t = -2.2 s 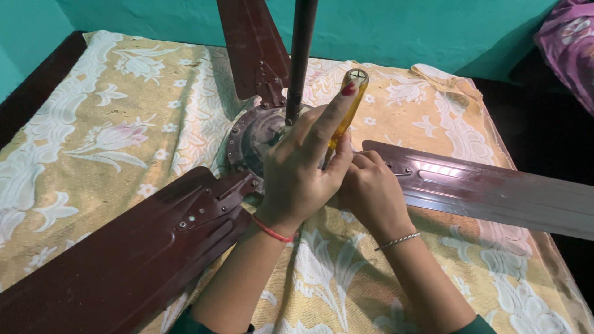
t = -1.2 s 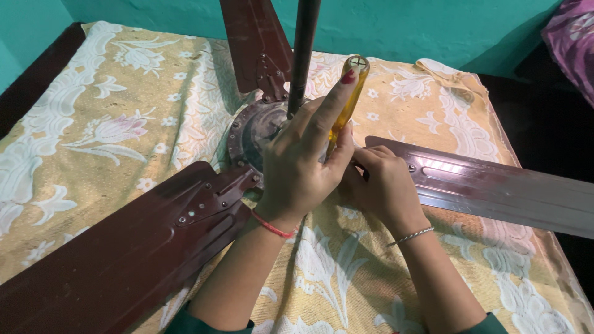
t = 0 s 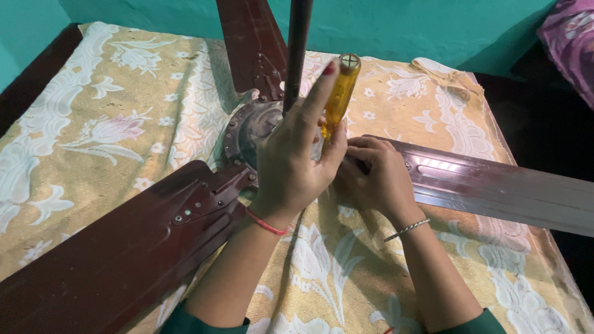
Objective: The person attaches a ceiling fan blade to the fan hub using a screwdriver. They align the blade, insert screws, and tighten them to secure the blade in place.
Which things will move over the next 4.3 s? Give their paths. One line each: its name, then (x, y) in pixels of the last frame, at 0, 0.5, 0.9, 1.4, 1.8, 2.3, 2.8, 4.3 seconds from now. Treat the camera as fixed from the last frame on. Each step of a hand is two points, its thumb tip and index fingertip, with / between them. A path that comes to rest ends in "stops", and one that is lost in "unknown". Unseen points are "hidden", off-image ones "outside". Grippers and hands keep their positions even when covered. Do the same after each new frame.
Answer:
yellow-handled screwdriver: (332, 119) (340, 85) (348, 83) (356, 86) (383, 90) (373, 80) (370, 77) (384, 60)
left hand: (342, 122)/(323, 76) (345, 95)/(333, 67) (352, 93)/(341, 60) (362, 93)/(349, 64) (392, 99)/(402, 32) (399, 78)/(399, 2) (395, 66)/(383, 13) (410, 47)/(399, 30)

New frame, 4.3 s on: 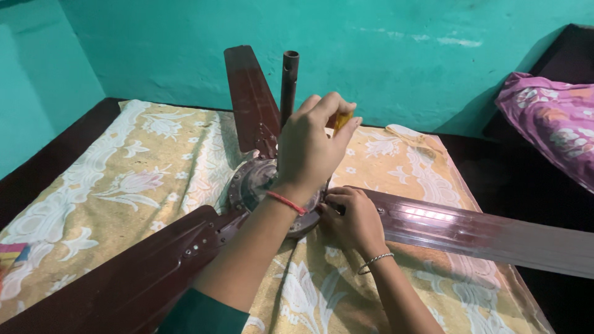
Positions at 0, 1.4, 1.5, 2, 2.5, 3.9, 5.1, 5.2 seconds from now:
yellow-handled screwdriver: (340, 128) (343, 131) (344, 132) (345, 136) (353, 139) (347, 129) stops
left hand: (356, 120)/(347, 110) (363, 123)/(359, 108) (362, 125)/(358, 109) (364, 127)/(362, 111) (371, 127)/(361, 117) (359, 122)/(355, 105) (361, 126)/(354, 96) (358, 125)/(357, 96)
right hand: (321, 208)/(326, 200) (354, 229)/(366, 247) (364, 233)/(359, 259) (384, 211)/(373, 206) (375, 218)/(369, 219) (387, 219)/(372, 215) stops

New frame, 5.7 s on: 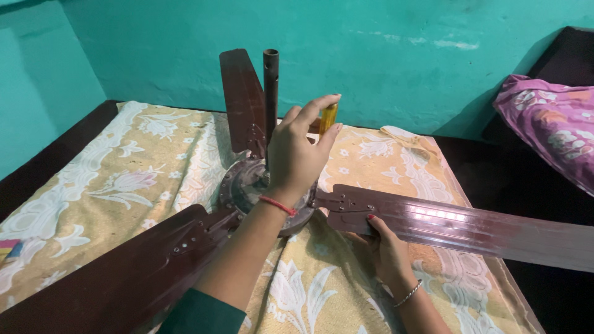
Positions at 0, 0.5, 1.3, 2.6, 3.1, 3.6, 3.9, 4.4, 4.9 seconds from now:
left hand: (338, 128)/(334, 96) (334, 124)/(328, 94) (340, 128)/(337, 99) (335, 129)/(329, 93) (339, 134)/(339, 95) (342, 133)/(342, 93) (338, 131)/(335, 95) (343, 132)/(343, 87) (335, 127)/(337, 93)

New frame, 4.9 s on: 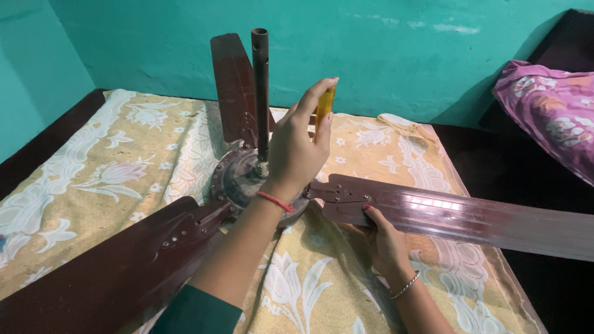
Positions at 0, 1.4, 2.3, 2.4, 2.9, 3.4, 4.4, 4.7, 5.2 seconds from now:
yellow-handled screwdriver: (321, 121) (321, 127) (323, 129) (324, 132) (321, 131) (325, 132) stops
left hand: (331, 115)/(332, 78) (337, 119)/(337, 80) (336, 122)/(337, 85) (345, 123)/(338, 90) (337, 116)/(336, 88) (341, 118)/(344, 90) (348, 125)/(340, 95) (345, 118)/(350, 88) (345, 123)/(343, 94)

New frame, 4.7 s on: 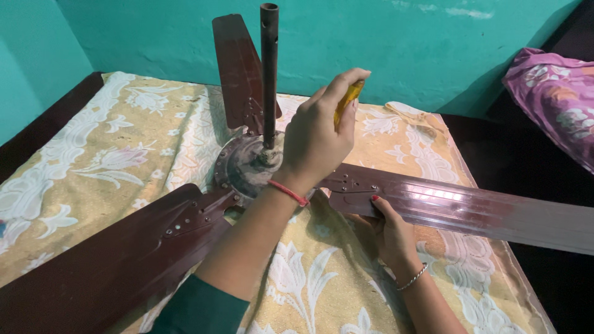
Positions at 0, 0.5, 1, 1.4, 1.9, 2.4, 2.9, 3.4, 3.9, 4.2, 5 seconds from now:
yellow-handled screwdriver: (340, 113) (337, 115) (333, 112) (335, 113) (335, 114) (330, 106) (326, 104) (320, 110) (322, 106) (323, 107) (328, 104)
left hand: (359, 99)/(367, 66) (357, 106)/(357, 74) (348, 106)/(352, 71) (350, 107)/(356, 70) (350, 106)/(358, 69) (343, 90)/(340, 80) (348, 82)/(337, 100) (335, 88)/(332, 96) (340, 85)/(331, 92) (339, 90)/(331, 97) (345, 89)/(336, 97)

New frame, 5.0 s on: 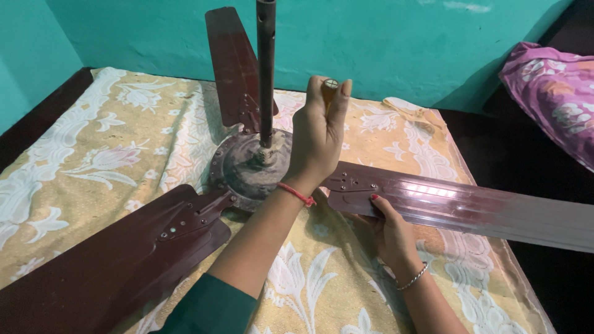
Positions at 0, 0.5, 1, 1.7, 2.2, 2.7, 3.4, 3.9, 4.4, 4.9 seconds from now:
yellow-handled screwdriver: (328, 104) (327, 99) (329, 101) (320, 147) (326, 147) (322, 148) (351, 144) (371, 174) (319, 251) (318, 243)
left hand: (345, 88)/(336, 97) (351, 75)/(336, 101) (346, 87)/(337, 97) (327, 145)/(325, 128) (315, 174)/(313, 165) (312, 171)/(312, 164) (311, 169)/(313, 165) (299, 164)/(300, 159) (257, 186)/(258, 182) (218, 257)/(193, 180)
right hand: (377, 197)/(367, 196) (375, 197)/(367, 195) (375, 195)/(362, 194) (299, 128)/(303, 113) (332, 144)/(346, 128) (326, 139)/(329, 131) (346, 135)/(357, 138) (385, 187)/(379, 177) (332, 266)/(327, 239) (335, 235)/(339, 158)

